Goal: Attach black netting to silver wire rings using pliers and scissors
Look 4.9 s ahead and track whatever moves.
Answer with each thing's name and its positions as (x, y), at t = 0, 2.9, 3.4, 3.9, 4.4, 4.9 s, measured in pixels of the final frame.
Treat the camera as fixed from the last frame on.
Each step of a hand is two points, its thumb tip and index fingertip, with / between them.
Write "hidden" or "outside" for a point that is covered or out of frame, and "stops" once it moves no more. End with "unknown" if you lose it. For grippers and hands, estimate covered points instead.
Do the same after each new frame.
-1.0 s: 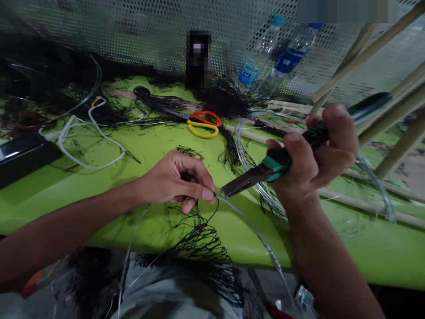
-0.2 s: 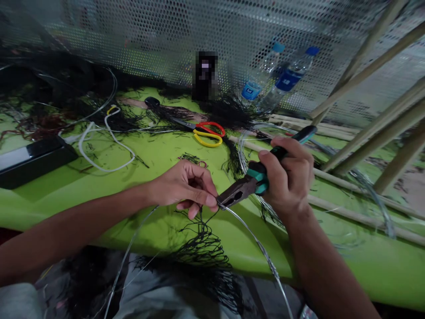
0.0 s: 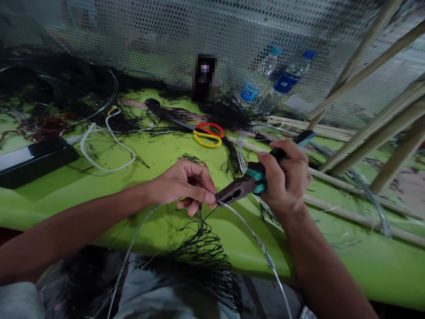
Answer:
green-handled pliers: (258, 176) (231, 201) (227, 203) (225, 200) (227, 194) (236, 201)
silver wire ring: (199, 273) (224, 166) (220, 168) (218, 169) (215, 163) (220, 180)
black netting piece: (206, 253) hidden (176, 170) (178, 193) (179, 219) (180, 203)
right hand: (257, 163)/(250, 151) (208, 194)/(205, 190) (209, 198)/(203, 190) (207, 194)/(203, 189) (215, 189)/(212, 181) (215, 195)/(211, 186)

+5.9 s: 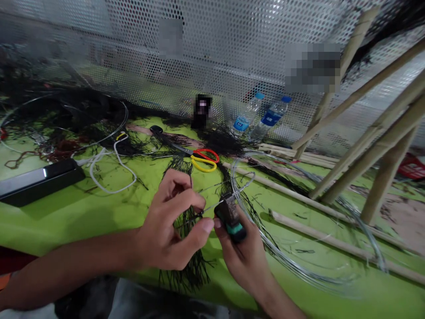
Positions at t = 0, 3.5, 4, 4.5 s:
green-handled pliers: (234, 227) (219, 226) (219, 220) (224, 214)
silver wire ring: (218, 193) (199, 175) (195, 173) (208, 200)
black netting piece: (185, 230) (148, 194) (152, 209) (155, 226)
left hand: (205, 214)/(202, 212) (191, 205)/(200, 211) unknown
right hand: (214, 218)/(214, 218) (203, 216)/(201, 214) (202, 211)/(201, 207) (210, 208)/(209, 188)

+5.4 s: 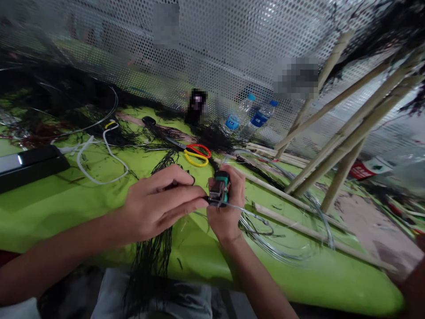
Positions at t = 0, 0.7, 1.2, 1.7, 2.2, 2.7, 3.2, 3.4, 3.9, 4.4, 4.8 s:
green-handled pliers: (221, 186) (221, 186) (213, 189) (217, 187) (203, 180) (224, 176) (249, 171) (228, 182) stops
silver wire ring: (229, 217) (227, 213) (224, 205) (216, 200) (211, 188) (184, 174) (213, 236) (224, 247) (236, 253) (238, 251) (231, 241)
black netting piece: (153, 244) (151, 252) (151, 257) (143, 250) (139, 243) (120, 232) (114, 246) (117, 250) (120, 254) stops
left hand: (202, 196)/(205, 194) (201, 194)/(205, 192) (195, 185)/(198, 184) (196, 186)/(201, 182) (187, 165)/(193, 162) (176, 146)/(181, 144) (189, 177)/(195, 179) (197, 186)/(201, 189) (203, 188)/(203, 193) (198, 186)/(203, 190) (198, 185)/(202, 188)
right hand: (213, 184)/(219, 167) (214, 179)/(219, 165) (205, 189)/(207, 171) (210, 186)/(214, 168) (204, 183)/(199, 163) unknown

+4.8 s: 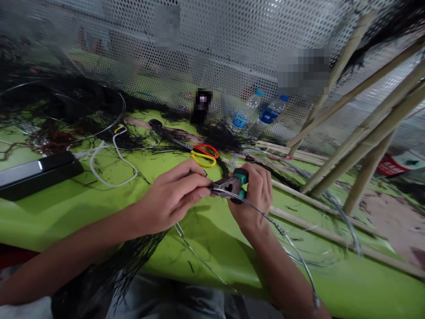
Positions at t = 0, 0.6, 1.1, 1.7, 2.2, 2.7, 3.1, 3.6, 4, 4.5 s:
green-handled pliers: (238, 185) (216, 187) (231, 179) (237, 181) (244, 184) (236, 178) (232, 181) (222, 184) (219, 185) (218, 184)
silver wire ring: (244, 246) (229, 216) (222, 207) (228, 217) (239, 227) (245, 237) (241, 226) (245, 219) (242, 216) (241, 202)
black netting piece: (133, 255) (139, 248) (154, 233) stops
left hand: (207, 187)/(211, 190) (196, 170)/(201, 171) (199, 162)/(200, 161) (199, 167)/(201, 165) (204, 179)/(208, 181) (206, 183)/(205, 185) (208, 180)/(204, 182) (201, 175)/(200, 176) (198, 172)/(196, 176) (190, 156)/(193, 155)
right hand: (229, 180)/(236, 166) (211, 187)/(211, 177) (219, 178)/(222, 178) (221, 178)/(222, 173) (240, 175)/(243, 157) (235, 175)/(234, 155) (230, 182)/(229, 162) (220, 188)/(222, 168) (218, 194)/(216, 176) (211, 181)/(212, 175)

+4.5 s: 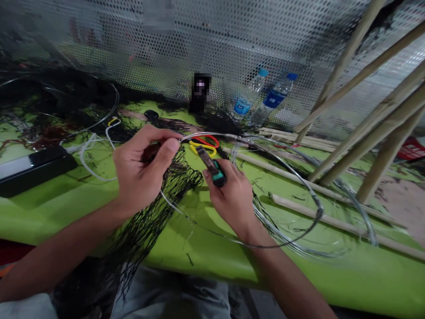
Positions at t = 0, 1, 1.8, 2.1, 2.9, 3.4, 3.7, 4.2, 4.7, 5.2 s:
green-handled pliers: (216, 173) (221, 192) (232, 201) stops
silver wire ring: (238, 191) (214, 188) (204, 173) (204, 180) (159, 208) (172, 214) (188, 218) (196, 211) (198, 209) (192, 212)
black netting piece: (145, 226) (145, 226) (145, 226) (145, 226) (164, 231) (181, 242) (193, 252) (195, 243) (196, 240) (198, 241)
left hand: (179, 141)/(183, 140) (185, 150)/(195, 139) (177, 133)/(179, 132) (176, 133)/(176, 137) (167, 137)/(163, 138) (170, 140)/(168, 142) (172, 142)/(171, 146) (172, 144)/(174, 149) (170, 141)/(171, 146) (185, 160)/(186, 169)
right hand: (209, 171)/(209, 164) (218, 163)/(220, 177) (257, 155)/(246, 159) (258, 157)/(232, 174) (197, 149)/(184, 155) (212, 157)/(195, 163) (221, 165)/(220, 161) (225, 153)/(238, 156) (239, 157)/(241, 142) (228, 152)/(226, 141)

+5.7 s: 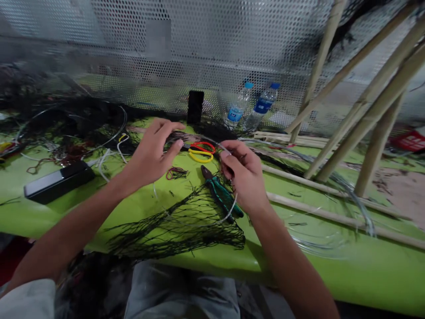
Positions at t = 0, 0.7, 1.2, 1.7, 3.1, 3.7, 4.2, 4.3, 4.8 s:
silver wire ring: (195, 182) (205, 158) (203, 161) (203, 157) (181, 179) (182, 183) (180, 183) (177, 181) (179, 188)
black netting piece: (189, 226) (189, 231) (191, 239) (196, 241) (177, 235) (179, 234) (177, 239) stops
left hand: (183, 145)/(189, 139) (205, 172)/(203, 163) (209, 168)/(211, 166) (194, 152)/(195, 162) (189, 196)/(187, 200) (186, 208)/(188, 213) (180, 212)/(178, 220) (183, 215)/(179, 218) (160, 170)/(161, 172)
right hand: (220, 151)/(220, 148) (212, 165)/(212, 151) (204, 172)/(207, 156) (221, 164)/(224, 161) (196, 199)/(192, 198) (193, 207)/(193, 213) (191, 211)/(191, 217) (190, 212)/(193, 218) (193, 200)/(189, 198)

